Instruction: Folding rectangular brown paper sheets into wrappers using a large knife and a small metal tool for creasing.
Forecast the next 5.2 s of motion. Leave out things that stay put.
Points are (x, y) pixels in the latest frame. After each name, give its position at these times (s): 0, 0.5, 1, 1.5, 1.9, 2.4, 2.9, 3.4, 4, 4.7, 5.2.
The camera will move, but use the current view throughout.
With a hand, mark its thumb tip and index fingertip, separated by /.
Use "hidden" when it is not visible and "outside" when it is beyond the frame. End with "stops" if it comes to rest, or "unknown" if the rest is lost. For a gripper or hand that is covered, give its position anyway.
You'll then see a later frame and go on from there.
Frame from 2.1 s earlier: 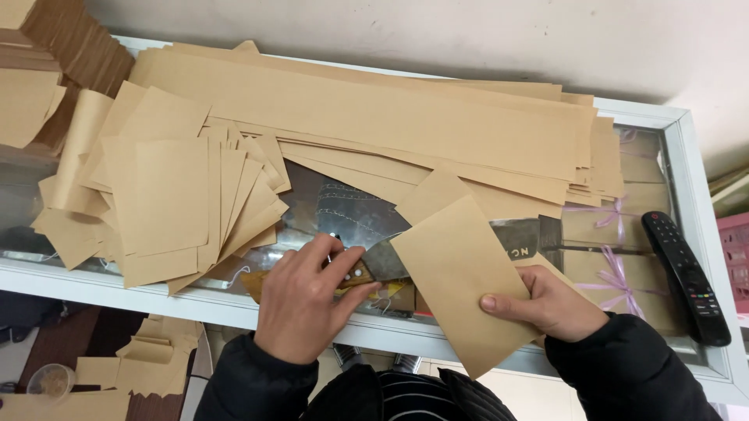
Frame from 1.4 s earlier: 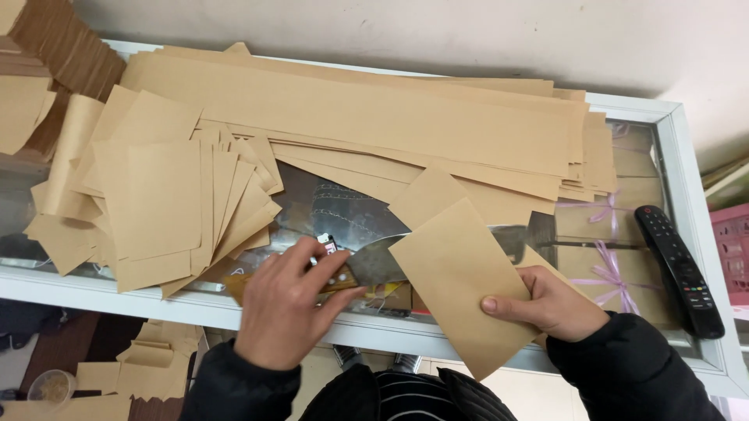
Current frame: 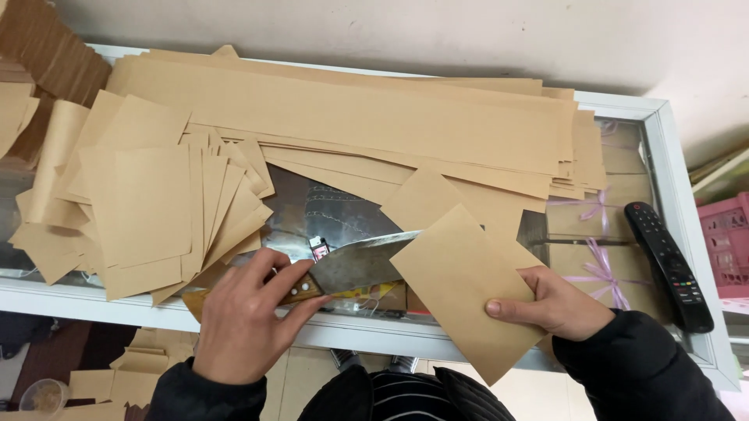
large knife with wooden handle: (339, 270) (359, 266) (369, 262) (360, 272) (328, 273) (346, 283) (270, 252) (279, 237) stops
folded brown paper sheet: (468, 292) (461, 295) (448, 301) (449, 304) (461, 307) (442, 323) (456, 306) (433, 279) (330, 265) (283, 292) (322, 294)
left hand: (328, 299)/(311, 259) (347, 298)/(329, 258) (364, 295)/(344, 261) (352, 305)/(333, 267) (321, 303)/(301, 267) (331, 310)/(314, 276) (263, 289)/(236, 257) (278, 265)/(253, 247) (295, 317)/(293, 323) (224, 350)/(214, 370) (264, 350)/(257, 368)
right hand: (489, 308)/(472, 303) (485, 312)/(470, 309) (471, 318)/(452, 309) (473, 320)/(453, 311) (483, 322)/(465, 317) (466, 338)/(449, 331) (473, 325)/(458, 321) (445, 300)/(434, 299) (338, 289)/(339, 272) (321, 246)/(321, 246) (375, 243)/(372, 222)

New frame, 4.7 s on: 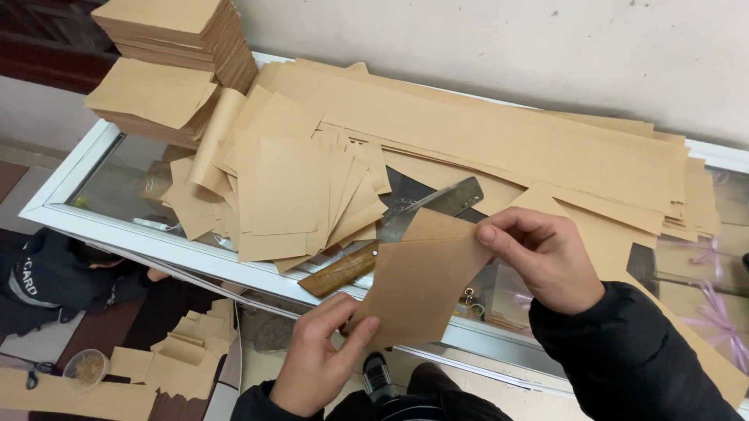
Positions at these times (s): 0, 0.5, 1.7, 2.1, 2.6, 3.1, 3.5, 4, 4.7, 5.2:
folded brown paper sheet: (419, 278) (458, 285) (289, 184) (295, 170) stops
long brown paper strip: (609, 271) (609, 271) (609, 271) (609, 271) (609, 271) (609, 271) (644, 271) (601, 233) (619, 258) (605, 270)
left hand: (375, 318)/(361, 336) (423, 321)/(410, 338) (263, 175)/(233, 149) (313, 213)/(305, 190) (464, 272)/(461, 242) (525, 233)/(499, 205) (541, 238)/(526, 226) (508, 216)/(499, 210) (540, 253)/(559, 214) (612, 321)/(621, 289)
right hand: (482, 234)/(476, 237) (542, 237)/(537, 219) (598, 234)/(592, 267) (599, 294)/(633, 264) (605, 311)/(643, 268) (606, 310)/(640, 273) (607, 310)/(641, 277) (635, 307)/(652, 266) (625, 297)/(623, 310) (628, 293)/(616, 303)

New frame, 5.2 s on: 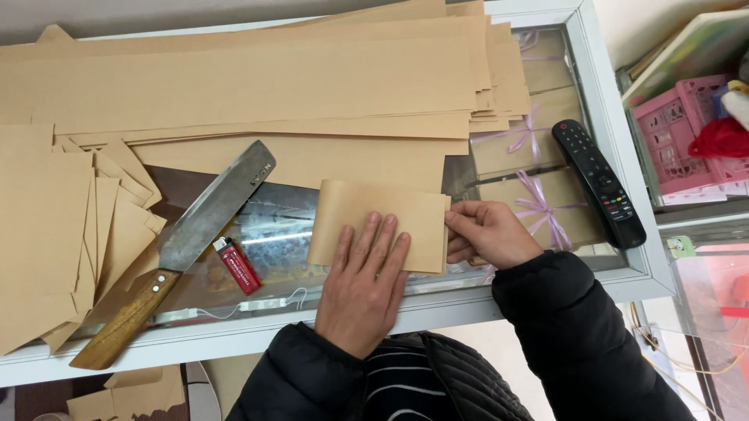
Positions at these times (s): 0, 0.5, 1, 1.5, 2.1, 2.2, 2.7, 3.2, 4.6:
red lighter: (238, 265) (238, 265) (238, 265) (238, 265) (238, 265) (238, 265) (238, 265) (238, 265) (248, 252)
long brown paper strip: (380, 226) (385, 227) (382, 234) (385, 233) (386, 234) (386, 233) (384, 233) (384, 233) (399, 229)
left hand: (407, 271)/(409, 233) (396, 267)/(390, 229) (337, 258)/(331, 228) (340, 262)/(331, 226) (343, 264)/(332, 227) (343, 264)/(332, 227) (341, 264)/(332, 226) (342, 264)/(332, 227) (262, 263)/(241, 241)
right hand: (445, 214)/(439, 226) (437, 219)/(444, 232) (439, 220)/(442, 232) (441, 220)/(442, 232) (442, 221)/(443, 232) (442, 222)/(442, 232) (439, 221)/(441, 231) (438, 220)/(441, 230) (343, 263)/(341, 235)

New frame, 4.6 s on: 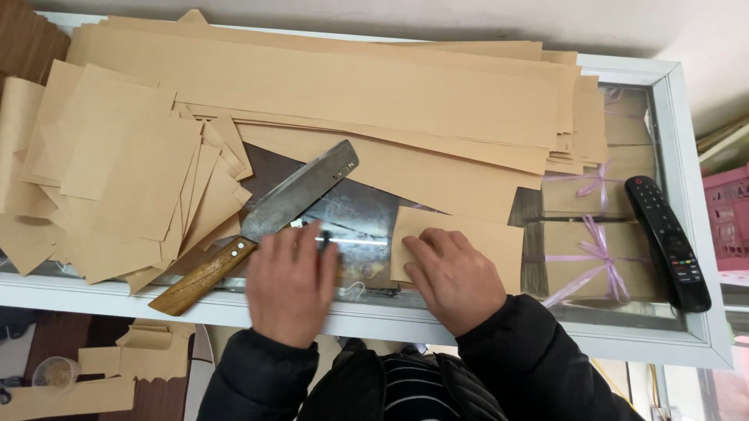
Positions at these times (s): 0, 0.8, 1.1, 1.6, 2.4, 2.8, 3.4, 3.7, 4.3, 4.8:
red lighter: (321, 240) (401, 234) (406, 215) (409, 212) (411, 228) (405, 260) (404, 280) (402, 281) (362, 282) (356, 282)
long brown paper strip: (459, 248) (462, 252) (461, 251) (460, 252) (460, 251) (460, 252) (459, 254) (460, 253) (454, 259) (440, 269)
left hand: (338, 251)/(323, 227) (394, 243)/(400, 228) (400, 227)/(400, 217) (398, 221)/(395, 212) (398, 244)/(393, 233) (387, 267)/(387, 258) (390, 281)/(388, 269) (386, 279)/(387, 269) (348, 279)/(334, 237) (398, 266)/(378, 244)
right hand: (408, 267)/(408, 241) (398, 275)/(403, 248) (399, 276)/(402, 248) (399, 278)/(403, 249) (403, 283)/(405, 248) (405, 285)/(407, 249) (407, 288)/(406, 251) (406, 288)/(405, 250) (490, 256)/(505, 212) (466, 285)/(494, 238)

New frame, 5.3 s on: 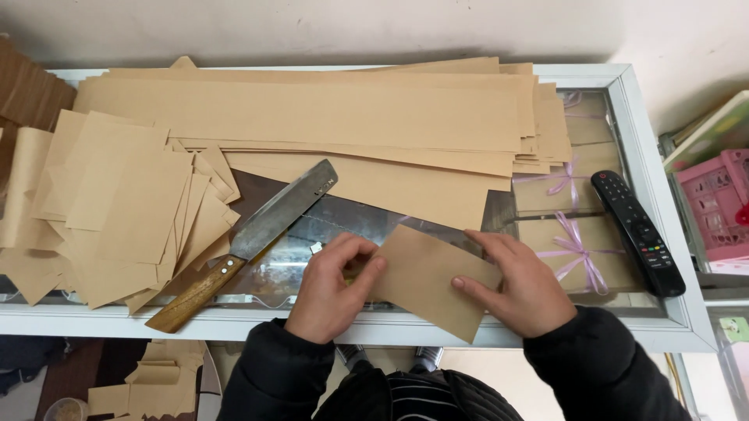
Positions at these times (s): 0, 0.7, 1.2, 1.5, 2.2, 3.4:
large knife with wooden handle: (250, 242) (250, 242) (248, 242) (293, 251) (331, 256) (367, 250)
long brown paper strip: (431, 281) (420, 271) (501, 261) (507, 259) (507, 258) (487, 268)
left hand: (380, 260)/(379, 265) (316, 258)/(311, 247) (235, 281)/(215, 246) (271, 292)/(250, 259) (303, 290)/(284, 263) (345, 283)/(321, 252)
right hand: (456, 284)/(465, 237) (435, 288)/(430, 292) (508, 267)/(490, 266) (514, 265)/(498, 262) (513, 265)/(498, 261) (495, 281)/(484, 281)

